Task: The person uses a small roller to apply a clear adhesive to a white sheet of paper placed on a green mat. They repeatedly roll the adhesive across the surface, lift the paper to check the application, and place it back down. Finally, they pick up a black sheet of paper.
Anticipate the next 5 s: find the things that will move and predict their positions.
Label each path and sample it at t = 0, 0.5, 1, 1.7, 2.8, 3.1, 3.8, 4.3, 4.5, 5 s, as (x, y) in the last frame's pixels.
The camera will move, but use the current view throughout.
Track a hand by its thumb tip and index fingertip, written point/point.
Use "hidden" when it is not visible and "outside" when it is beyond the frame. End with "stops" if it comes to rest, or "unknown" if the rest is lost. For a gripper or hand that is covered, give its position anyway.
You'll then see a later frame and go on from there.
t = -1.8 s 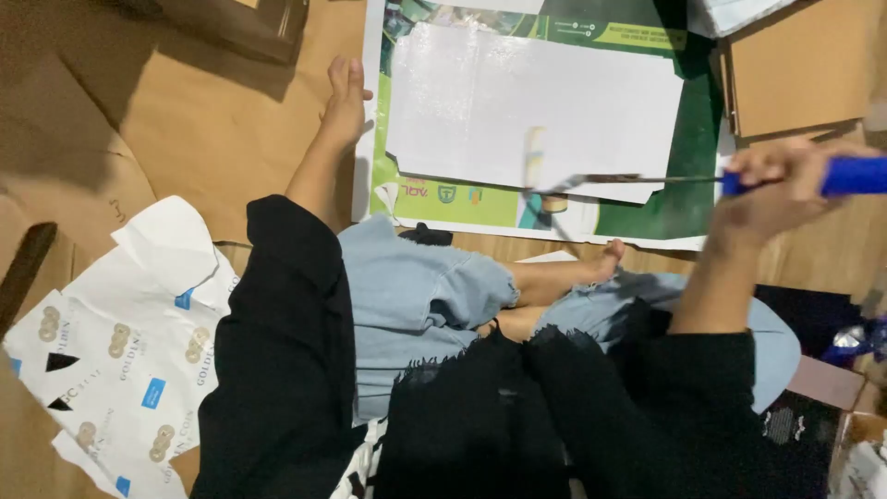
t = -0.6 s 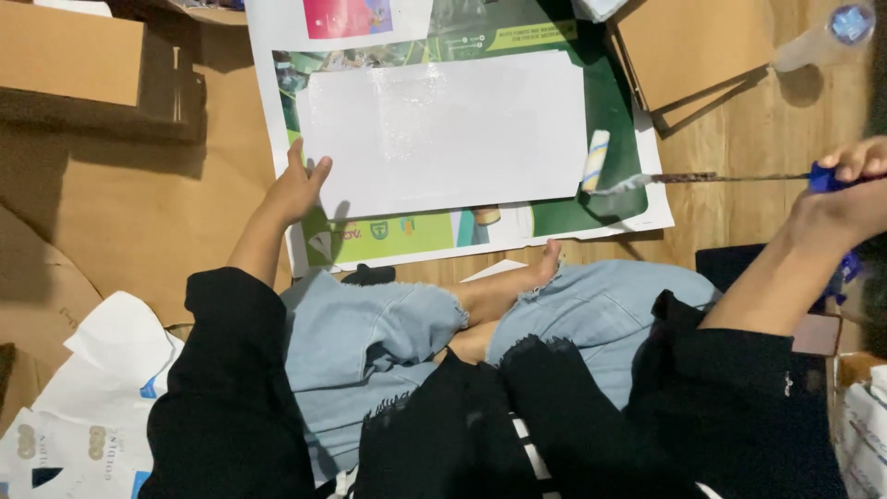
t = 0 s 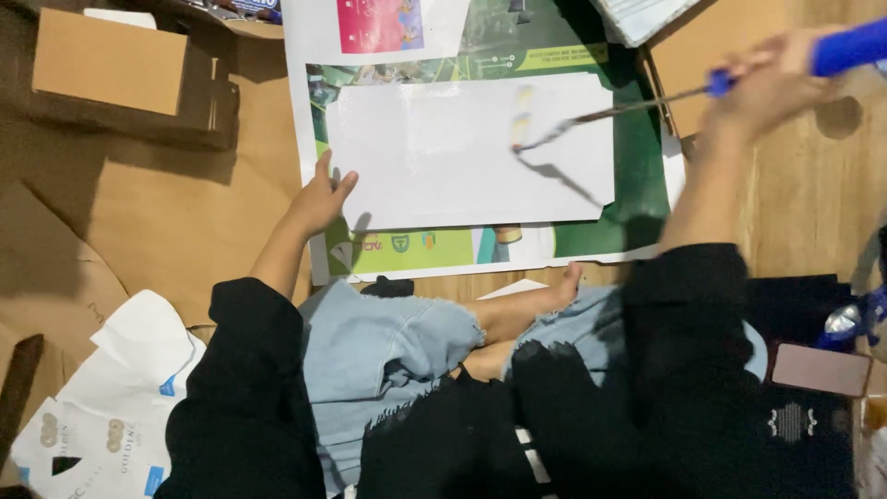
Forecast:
small paint roller with blue handle: (693, 93) (526, 71) (792, 160) (659, 249) (710, 286) (701, 306) (577, 213) (652, 192) (596, 192) (599, 185)
left hand: (354, 173)/(327, 151) (366, 177)/(335, 148) (368, 176)/(336, 145) (373, 191)/(340, 154) (370, 190)/(335, 155) (366, 186)/(332, 152) (335, 167)/(314, 174) (337, 162)/(316, 162) (332, 161)/(324, 164) (335, 163)/(329, 160)
right hand: (809, 26)/(784, 50) (569, 27)/(593, 28) outside (693, 279)/(701, 282) (779, 306)/(806, 319) (770, 321)/(797, 342) (635, 170)/(659, 175) (725, 146)/(740, 157) (662, 144)/(681, 154) (676, 137)/(686, 148)

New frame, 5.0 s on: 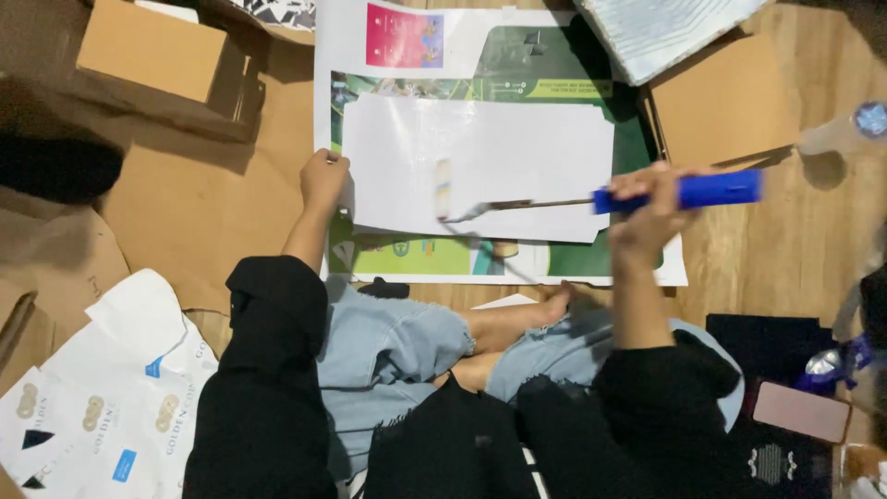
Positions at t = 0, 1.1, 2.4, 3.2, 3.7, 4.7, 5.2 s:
small paint roller with blue handle: (590, 201) (623, 136) (699, 102) (651, 95) (644, 74) (644, 31) (658, 65)
white paper sheet with notched corners: (478, 168) (478, 172) outside (362, 43) (362, 43) hidden hidden
left hand: (344, 163)/(338, 160) (347, 176)/(343, 177) outside (315, 150)/(279, 133) (319, 219)/(315, 203) (369, 221)/(352, 196) (347, 221)/(331, 199)
right hand: (663, 161)/(672, 172) (706, 101)/(714, 107) (745, 169)/(723, 174) (648, 139)/(666, 127) (628, 86)/(647, 61) (638, 72)/(649, 48) (649, 121)/(664, 95)

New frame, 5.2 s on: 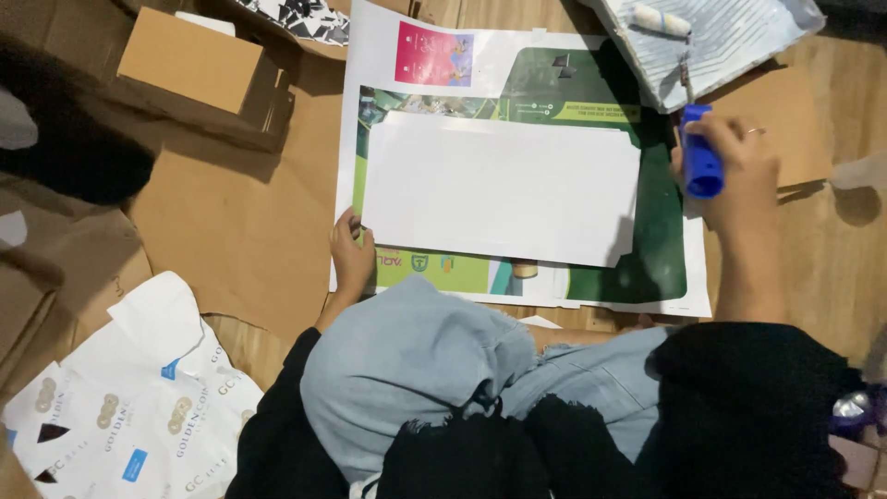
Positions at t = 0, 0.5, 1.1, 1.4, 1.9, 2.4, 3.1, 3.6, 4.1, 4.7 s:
small paint roller with blue handle: (689, 97) (799, 139) (592, 177) (711, 172) (550, 181) (602, 181) (461, 122) (490, 107) (797, 171) (731, 209)
left hand: (365, 232)/(351, 210) (352, 220)/(356, 214) (354, 230)/(355, 219) (350, 226)/(357, 219) (448, 163)/(449, 157) (634, 240)/(561, 222) (359, 225)/(356, 225) (360, 226)/(356, 228) (365, 222)/(362, 225) (474, 217)/(489, 201)
right hand: (677, 152)/(694, 127) outside/(875, 151) (640, 120)/(655, 131) (773, 115)/(812, 118) (603, 151)/(608, 170) (668, 148)/(675, 159) (504, 74)/(519, 89) (548, 50)/(562, 62) outside (806, 177)/(836, 191)

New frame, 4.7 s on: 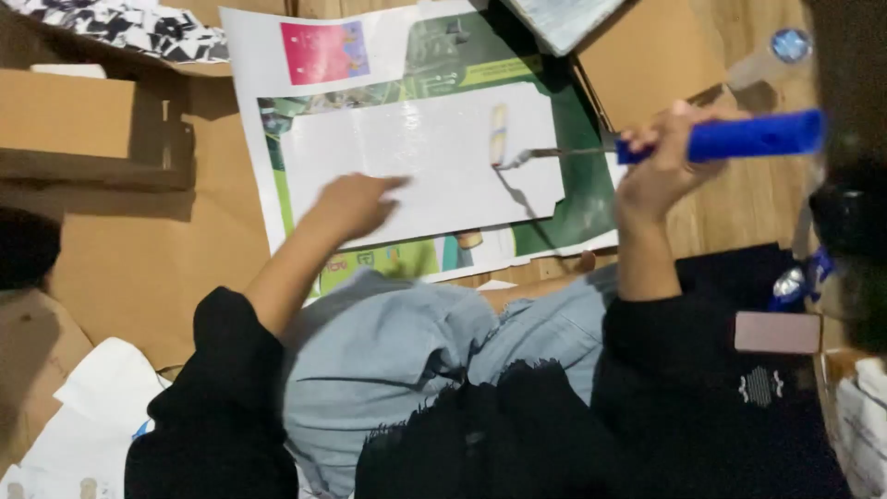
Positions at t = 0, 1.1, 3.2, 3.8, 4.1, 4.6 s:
small paint roller with blue handle: (624, 148) (508, 198) (669, 105) (495, 169) (452, 175) (427, 153)
left hand: (399, 213)/(412, 194) (303, 245)/(302, 241) (298, 248)/(294, 243) (299, 248)/(301, 242) (278, 254)/(281, 245) (251, 258)/(248, 253)
right hand: (678, 104)/(705, 110) (548, 148)/(565, 160) (772, 70)/(760, 70) (548, 97)/(528, 135) (484, 114)/(494, 128) (459, 93)/(471, 108)

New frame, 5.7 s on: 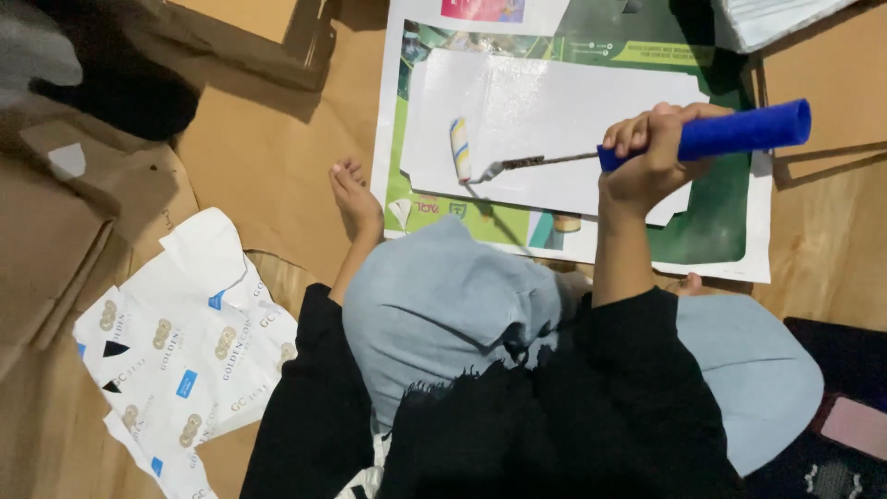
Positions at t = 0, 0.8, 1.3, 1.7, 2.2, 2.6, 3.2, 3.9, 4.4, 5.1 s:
small paint roller with blue handle: (603, 154) (844, 167) (868, 206) (861, 175) (853, 136) (846, 98) (821, 104) stops
left hand: (335, 168)/(350, 162) (399, 135)/(404, 143) (398, 143)/(394, 148) (408, 147)/(392, 144) (401, 178)/(394, 139) (398, 175)/(388, 142) (396, 174)/(391, 156) (397, 176)/(395, 160) stops
right hand: (653, 108)/(672, 121) outside outside unknown

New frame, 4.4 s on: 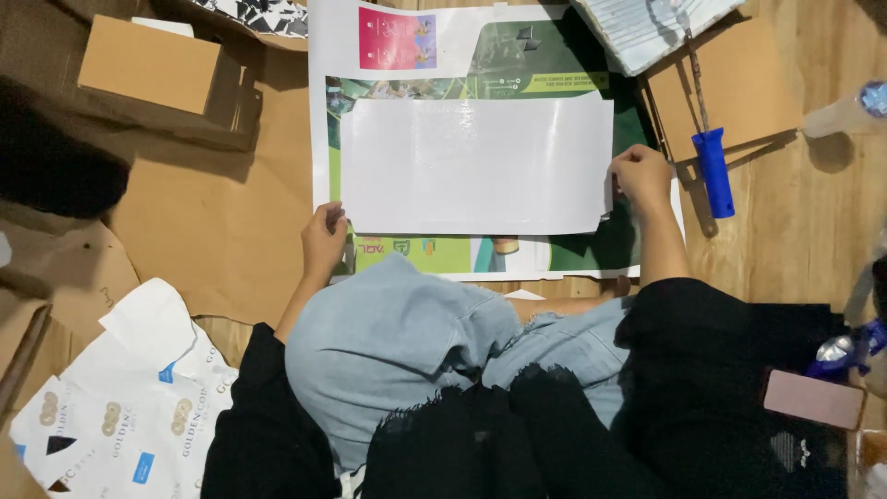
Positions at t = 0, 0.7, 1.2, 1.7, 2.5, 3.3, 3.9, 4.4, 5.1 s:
small paint roller with blue handle: (703, 111) (703, 111) (703, 111) (703, 111) (703, 111) (703, 111) (705, 101) (699, 109) (698, 60)
white paper sheet with notched corners: (477, 165) (471, 168) (458, 166) (466, 170) (552, 112) outside (321, 23) stops
left hand: (343, 220)/(339, 205) (343, 221)/(340, 206) (338, 207)/(332, 195) (342, 208)/(333, 197) (332, 161)/(342, 141) (293, 38)/(268, 14) (281, 66)/(244, 65) (346, 209)/(339, 177) (355, 228)/(356, 215)
right hand: (616, 168)/(612, 167) (588, 170)/(606, 157) (568, 185)/(570, 159) (596, 184)/(586, 156) (736, 151)/(780, 116) (723, 47)/(767, 6) (705, 132)/(724, 123) (701, 201)/(719, 192) (703, 116)/(728, 76)

